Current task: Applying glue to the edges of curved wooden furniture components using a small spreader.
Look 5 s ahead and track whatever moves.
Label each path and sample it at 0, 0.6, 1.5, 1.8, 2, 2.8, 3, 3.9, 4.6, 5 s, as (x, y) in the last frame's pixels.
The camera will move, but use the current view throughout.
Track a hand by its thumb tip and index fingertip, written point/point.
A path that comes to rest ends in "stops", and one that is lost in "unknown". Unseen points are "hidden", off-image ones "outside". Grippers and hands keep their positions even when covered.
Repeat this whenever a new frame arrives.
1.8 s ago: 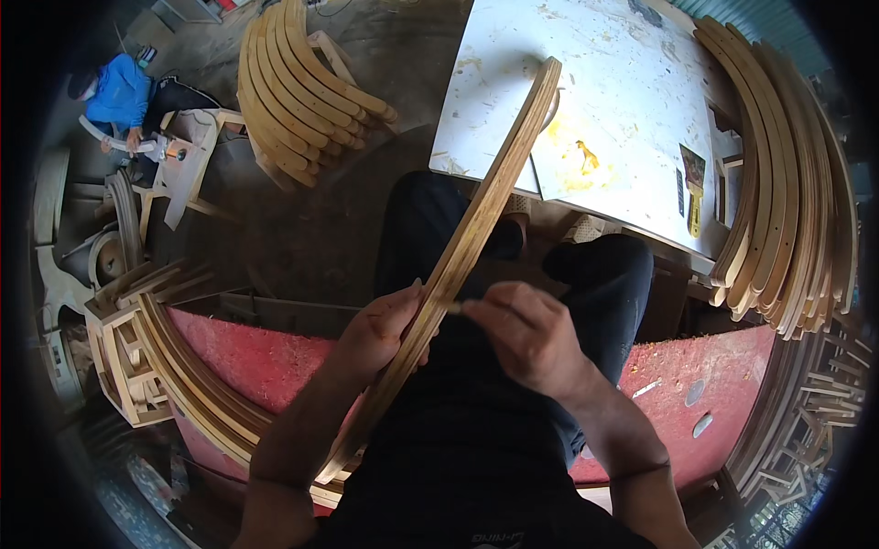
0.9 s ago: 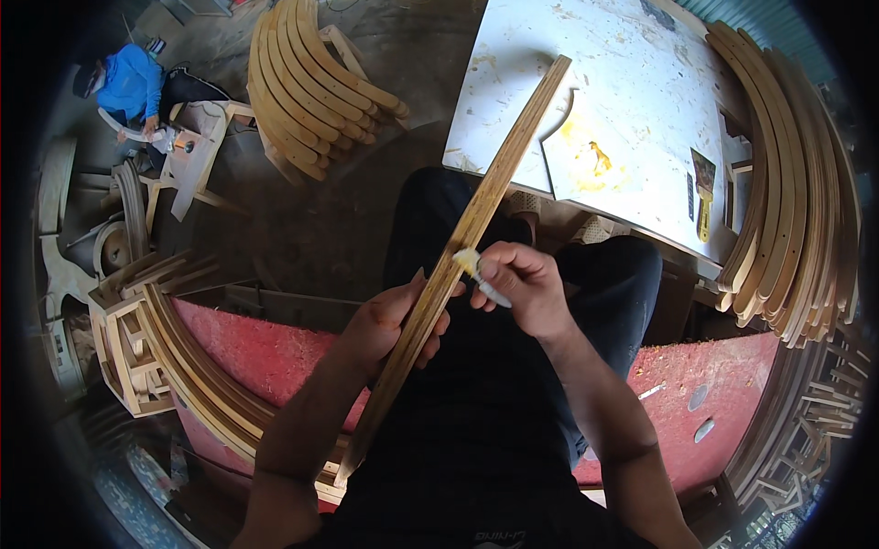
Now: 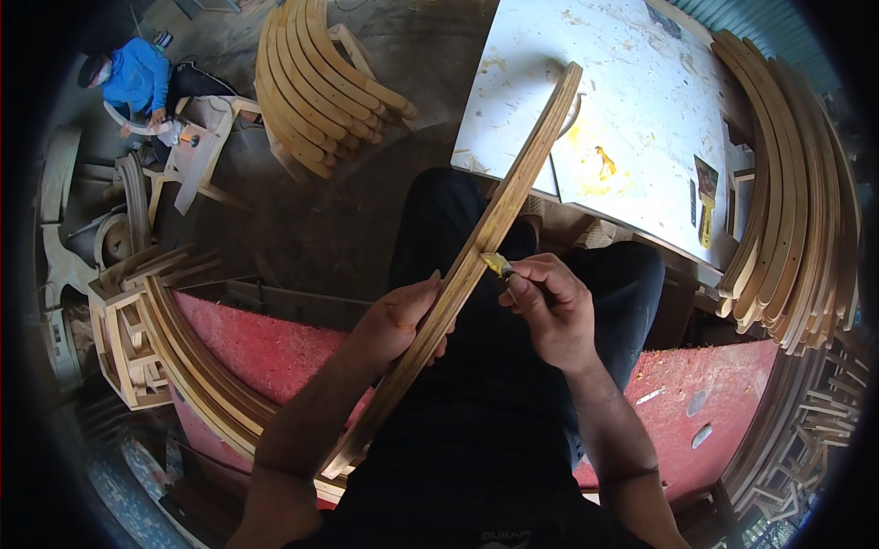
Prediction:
curved wooden rail: (467, 268) (475, 262) (488, 262) (487, 262) (487, 262) (485, 262) (487, 262) (490, 259) (493, 258) (503, 257)
small glue spreader: (503, 269) (504, 297) (521, 237) (513, 243) (510, 248) (486, 288) (524, 280) (527, 232) (562, 190) (546, 205)
left hand: (437, 273)/(461, 303) (431, 287)/(458, 310) (426, 317)/(445, 330) (425, 318)/(443, 333) (426, 319)/(441, 336) (425, 315)/(444, 327) (427, 316)/(443, 335) (429, 316)/(447, 331) (432, 317)/(449, 325) (442, 323)/(456, 319)
right hand: (514, 280)/(505, 270) (514, 312)/(506, 299) (522, 260)/(524, 232) (518, 271)/(521, 241) (515, 278)/(518, 249) (507, 312)/(501, 289) (538, 301)/(533, 284) (527, 227)/(531, 239) (571, 189)/(568, 196) (565, 217)/(559, 202)

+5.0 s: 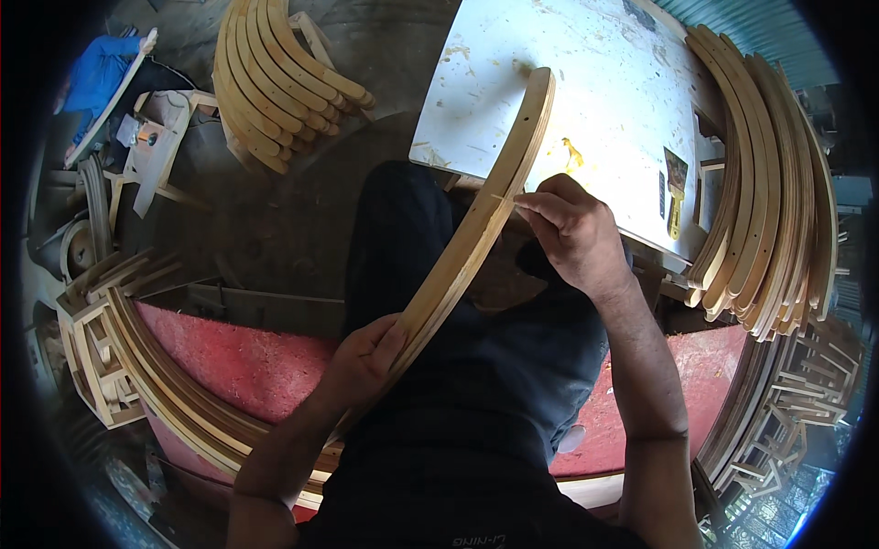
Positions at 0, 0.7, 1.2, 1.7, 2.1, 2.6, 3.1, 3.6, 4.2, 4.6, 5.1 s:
curved wooden rail: (464, 255) (465, 259) (459, 256) (451, 255) (453, 253) (453, 251) (454, 249) stops
small glue spreader: (510, 202) (472, 279) (480, 289) (503, 215) (491, 218) (483, 233) (501, 201) (495, 244) (453, 262) (478, 274) (510, 209)
left hand: (404, 328)/(418, 321) (405, 329)/(420, 320) (393, 328)/(413, 323) (378, 337)/(399, 336) (378, 338)/(397, 337) (376, 336)/(396, 337) (378, 331)/(397, 334) (376, 328)/(396, 332) (376, 327)/(397, 330) (378, 329)/(398, 332) (372, 321)/(395, 331)
right hand: (530, 213)/(524, 198) (493, 288)/(488, 279) (490, 303)/(483, 294) (515, 233)/(509, 213) (496, 243)/(496, 221) (497, 255)/(490, 231) (516, 227)/(510, 207) (506, 266)/(496, 248) (483, 280)/(461, 261) (488, 296)/(484, 281) (510, 198)/(508, 211)

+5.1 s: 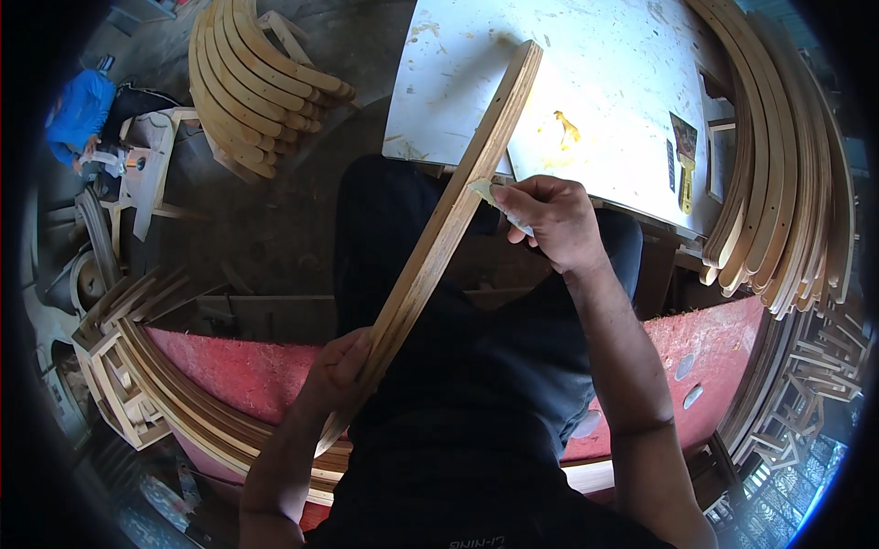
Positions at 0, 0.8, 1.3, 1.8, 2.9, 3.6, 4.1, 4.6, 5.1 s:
curved wooden rail: (437, 243) (436, 240) (435, 243) (439, 235) (436, 213) (559, 204) (610, 249) (613, 236) (603, 224)
small glue spreader: (497, 202) (500, 147) (479, 175) (495, 158) (557, 168) (702, 247) (724, 251) (702, 218) (699, 221)
left hand: (362, 334)/(390, 340) (360, 333)/(388, 340) (360, 333)/(387, 340) (364, 335)/(388, 337) (420, 170)/(454, 187) (479, 217)/(525, 244) (538, 293)/(561, 277) (552, 294)/(572, 234) (534, 284)/(558, 223)
right hand: (495, 191)/(496, 202) (509, 172)/(506, 151) (495, 200)/(486, 180) (507, 176)/(488, 155) (572, 179)/(568, 168) (709, 275)/(710, 221) (717, 301)/(725, 251) (700, 274)/(704, 221) (670, 292)/(709, 236)

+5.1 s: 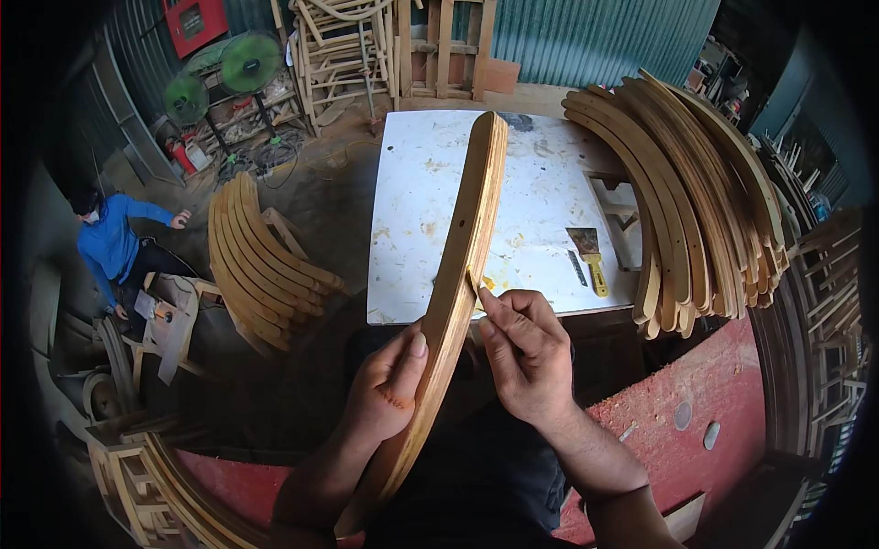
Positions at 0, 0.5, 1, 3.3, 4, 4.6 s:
curved wooden rail: (450, 313) (446, 314) (438, 316) (439, 317) (439, 329) (461, 317)
small glue spreader: (477, 290) (467, 306) (448, 332) (444, 375) (442, 404) (455, 403)
left hand: (419, 341)/(436, 321) (416, 340)/(433, 318) (410, 337)/(429, 319) (410, 333)/(430, 328) (404, 322)/(439, 350) (415, 334)/(448, 352)
right hand: (487, 327)/(480, 293) (475, 341)/(470, 306) (461, 369)/(453, 334) (472, 383)/(455, 371) (461, 401)/(452, 394) (475, 400)/(468, 390)

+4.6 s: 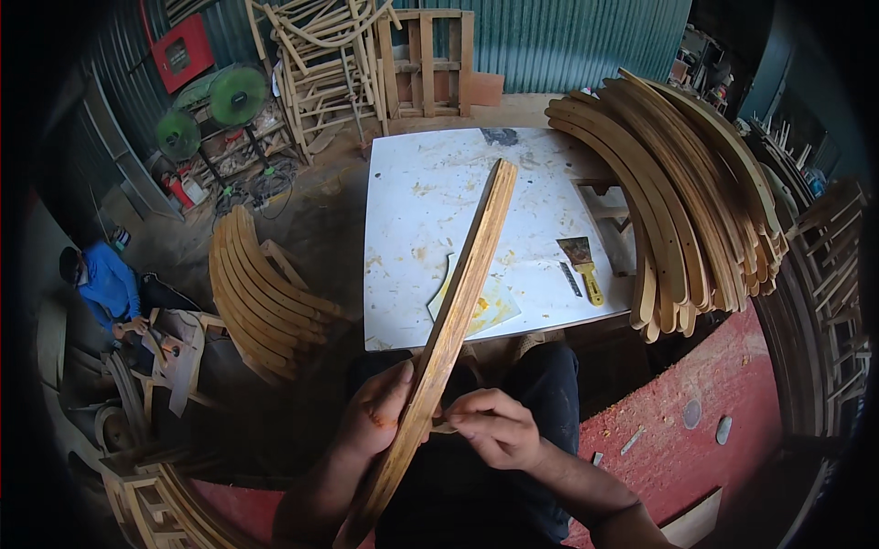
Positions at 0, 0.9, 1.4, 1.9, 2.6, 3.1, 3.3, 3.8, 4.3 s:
curved wooden rail: (444, 343) (456, 340) (451, 341) (440, 347) (462, 352) (449, 348) (450, 348) (452, 346) (444, 342)
small glue spreader: (444, 425) (488, 274) (475, 288) (495, 311) (473, 283) (519, 258) (503, 287) (490, 274) (514, 268)
left hand: (400, 363)/(436, 377) (430, 380)/(444, 356) (424, 382)/(438, 355) (411, 375)/(430, 360) (426, 388)/(446, 368) (413, 385)/(432, 366) (413, 385)/(432, 367) (411, 389)/(432, 373) (404, 387)/(422, 367)
right hand: (464, 422)/(455, 412) (491, 314)/(489, 273) (486, 341)/(482, 294) (519, 341)/(500, 315) (511, 300)/(478, 289) (539, 276)/(523, 255) (528, 303)/(511, 289) (519, 292)/(497, 278) (537, 263)/(519, 253)

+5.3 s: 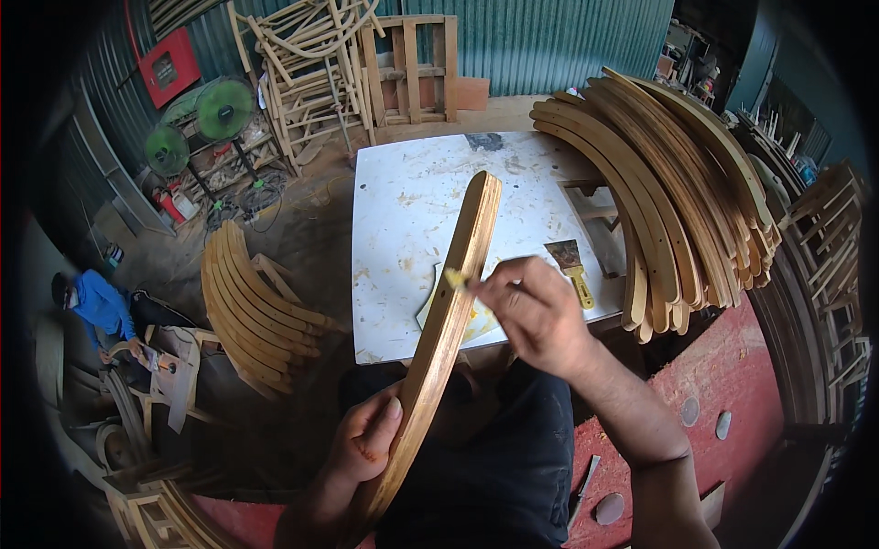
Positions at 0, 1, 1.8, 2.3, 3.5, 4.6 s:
curved wooden rail: (433, 357) (402, 319) (419, 388) (427, 394) (423, 384) (420, 387)
small glue spreader: (463, 283) (480, 320) (511, 310) (497, 305) (460, 344) (469, 297)
left hand: (394, 403)/(413, 383) (353, 340)/(389, 362) (380, 410)/(406, 423) (391, 426)/(413, 425) (386, 427)/(405, 425) (377, 430)/(398, 432)
right hand: (487, 303)/(471, 289) (492, 327)/(484, 320) (520, 325)/(512, 311) (505, 327)/(501, 309) (472, 379)/(470, 342) (488, 320)/(476, 301)

